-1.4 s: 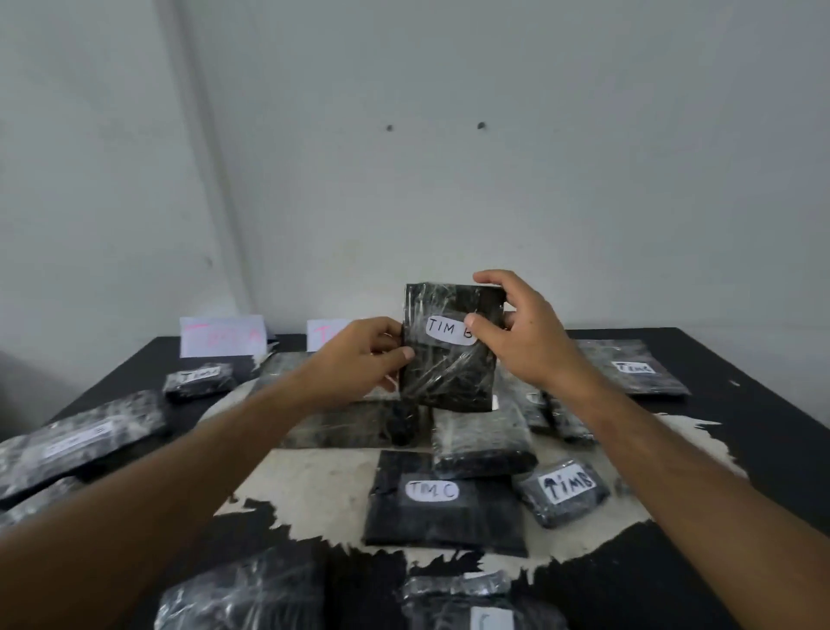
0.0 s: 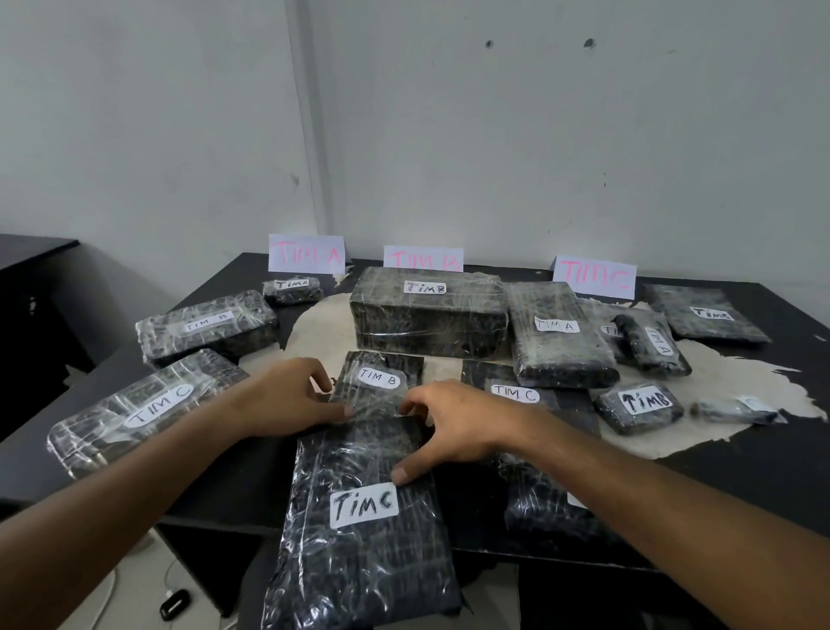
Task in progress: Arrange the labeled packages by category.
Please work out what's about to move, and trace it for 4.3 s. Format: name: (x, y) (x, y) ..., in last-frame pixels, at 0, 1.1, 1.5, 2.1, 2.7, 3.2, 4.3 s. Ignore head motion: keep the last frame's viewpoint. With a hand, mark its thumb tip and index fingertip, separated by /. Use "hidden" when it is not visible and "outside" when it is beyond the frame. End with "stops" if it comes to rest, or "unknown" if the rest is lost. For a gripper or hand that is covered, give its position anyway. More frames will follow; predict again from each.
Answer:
flat TimC package with rectangular label: (363, 520) (439, 400) (473, 392) (594, 372) (724, 418) (662, 372) (589, 296)
long thick TIM A package: (558, 334) (545, 322) (548, 324) (704, 319) (822, 407) outside outside
small TIM A package with oval label: (651, 343) (651, 343) (651, 343) (651, 343) (651, 343) (651, 343) (712, 364)
left hand: (356, 409)/(328, 391) (418, 334)/(406, 336) (447, 331)/(432, 340) (549, 309)/(532, 314) (645, 347)/(636, 352) (598, 314)/(574, 315) (537, 258)/(528, 263)
right hand: (390, 473)/(394, 407) (507, 347)/(561, 304) (502, 362)/(567, 320) (671, 358)/(732, 321) outside (695, 357)/(711, 332) (636, 375)/(631, 349)

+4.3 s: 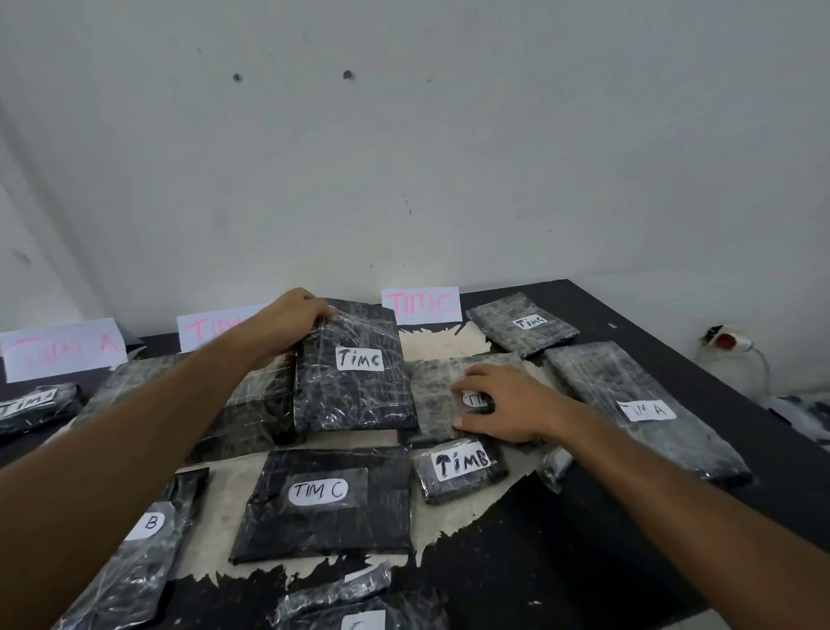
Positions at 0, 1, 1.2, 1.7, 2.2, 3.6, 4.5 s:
flat TimC package with rectangular label: (354, 368) (356, 363) (373, 379) (377, 396) (355, 383) stops
small TIM A package with oval label: (499, 405) (511, 389) (511, 389) (511, 389) (511, 389) (352, 442) outside
wide flat TIM A package: (454, 394) (454, 383) (458, 380) (462, 390) (465, 396) (471, 393) (471, 393)
left hand: (334, 311)/(326, 317) (327, 312)/(328, 314) (339, 341)/(338, 347) (348, 355)/(337, 357) (422, 357)/(408, 355) (331, 396)/(334, 416) outside/(75, 593)
right hand: (451, 419)/(452, 384) (420, 330)/(438, 350) (425, 320)/(443, 343) (418, 333)/(437, 353) (444, 325)/(436, 340) (344, 429)/(348, 372) (189, 613)/(163, 563)

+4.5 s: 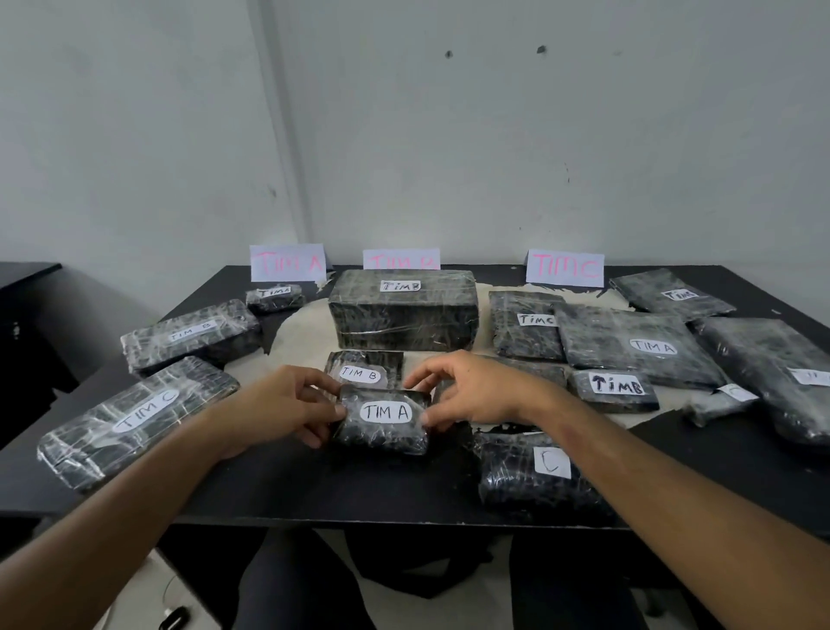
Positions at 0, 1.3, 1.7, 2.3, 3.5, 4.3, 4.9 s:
thin TIM B package with oval label: (363, 373) (363, 373) (363, 373) (363, 373) (363, 373) (363, 373) (358, 393)
small TIM A package with oval label: (384, 418) (317, 319) (307, 269) (302, 308) (271, 300) (296, 295) (296, 295)
thick TIM B package with narrow label: (192, 336) (192, 336) (192, 336) (192, 336) (192, 336) (216, 327) (248, 301)
tiny TimA package with rectangular label: (275, 297) (275, 297) (276, 299) (274, 300) (241, 291) stops
left hand: (342, 414)/(340, 398) (238, 323)/(235, 324) (259, 290)/(256, 285) (249, 292)/(270, 282) (215, 295)/(218, 283) (230, 350)/(201, 308) (256, 339)/(231, 271)
right hand: (419, 422)/(402, 388) (334, 329)/(330, 292) (325, 258)/(313, 245) (314, 291)/(315, 287) (249, 300)/(264, 295) (276, 314)/(278, 312) (343, 402)/(362, 358)

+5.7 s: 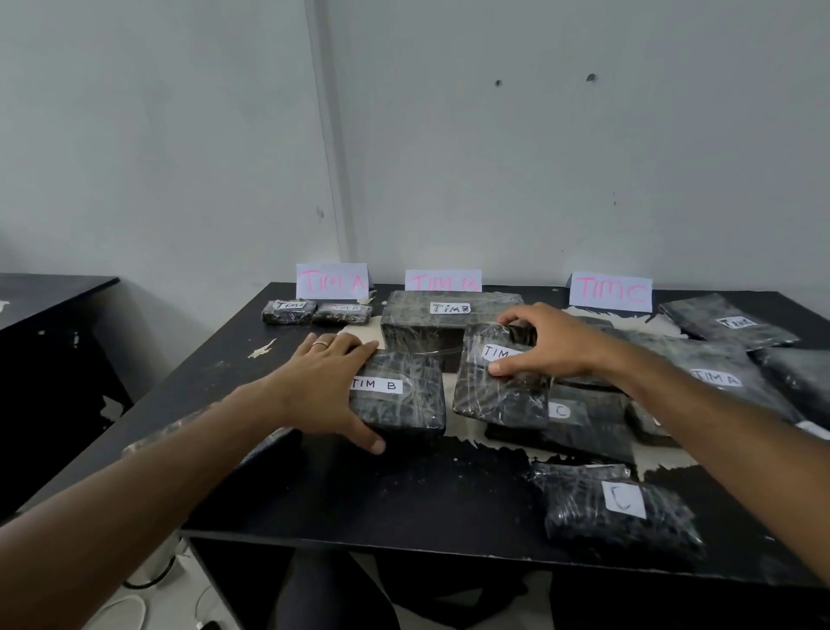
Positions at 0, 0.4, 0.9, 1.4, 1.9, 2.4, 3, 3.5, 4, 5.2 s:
thin TIM B package with oval label: (503, 374) (477, 397) (434, 394) (403, 398) (391, 382) (374, 379) stops
thick TIM B package with narrow label: (386, 392) (416, 391) (385, 391) (464, 394) (456, 385) (453, 387) (452, 386) (448, 366) stops
flat black TIM C package with oval label: (571, 421) (571, 421) (571, 421) (571, 421) (571, 421) (552, 417) (550, 412) (552, 414) (561, 421) (606, 354)
left hand: (387, 446)/(375, 337) (430, 442)/(409, 346) (396, 456)/(391, 340) (406, 424)/(401, 350) (395, 406)/(386, 339) (460, 415)/(455, 373) (483, 431)/(475, 396) (549, 459)/(550, 364) (560, 461)/(544, 380) (614, 391)/(581, 323)
right hand: (489, 368)/(495, 323) (458, 400)/(469, 345) (414, 395)/(422, 348) (461, 356)/(457, 360) (477, 353)/(470, 355) (542, 433)/(535, 382) (555, 461)/(549, 367) (564, 456)/(551, 376) (678, 347)/(667, 328) (656, 328)/(650, 329)

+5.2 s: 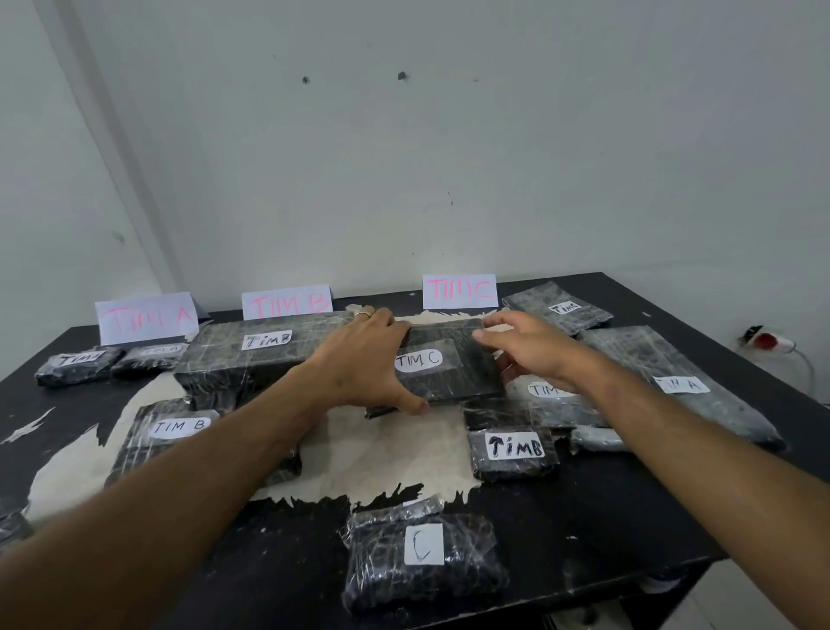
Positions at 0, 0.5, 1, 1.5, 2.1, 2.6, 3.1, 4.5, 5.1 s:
wide flat TIM A package: (545, 394) (545, 394) (545, 394) (545, 394) (545, 394) (545, 394) (533, 382) (509, 355) (437, 357)
flat black TIM C package with oval label: (434, 365) (503, 318) (494, 331) stops
small TimB package with bold label: (512, 451) (512, 451) (512, 451) (512, 451) (512, 451) (512, 451) (517, 448) (398, 438) (398, 438)
left hand: (431, 410)/(406, 337) (471, 354)/(447, 308) (476, 346)/(454, 315) (459, 333)/(453, 334) (452, 333)/(449, 326) (501, 390)/(483, 343) (522, 476)/(518, 415) (443, 395)/(425, 361) (355, 368)/(357, 357)
right hand: (475, 332)/(474, 332) (553, 303)/(545, 282) (538, 318)/(536, 327) (509, 331)/(526, 318) (509, 336)/(511, 319) (527, 389)/(516, 343) (522, 387)/(516, 339) (500, 294)/(505, 304) (445, 293)/(467, 284)

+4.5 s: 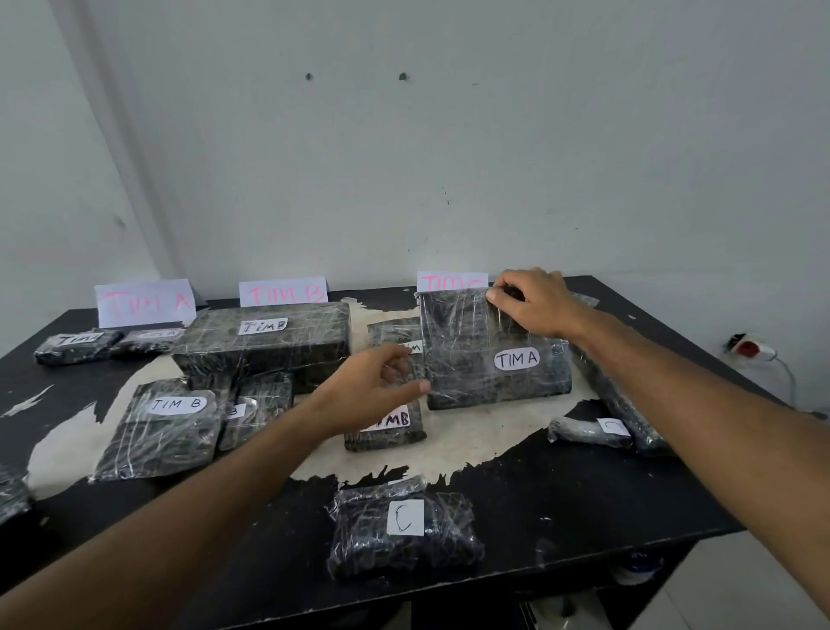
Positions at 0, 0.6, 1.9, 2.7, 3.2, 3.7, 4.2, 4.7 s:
wide flat TIM A package: (495, 348) (427, 343) (45, 397) outside stops
thick TIM C package with oval label: (13, 500) (13, 500) (13, 500) outside outside outside outside (131, 404)
left hand: (430, 383)/(414, 351) (347, 354)/(349, 344) (12, 393)/outside outside outside outside outside (22, 360)/(23, 343)
right hand: (490, 290)/(494, 300) (434, 285)/(457, 278) (53, 401)/(118, 372) outside outside outside/(4, 444) outside/(51, 414) (187, 375)/(218, 335)

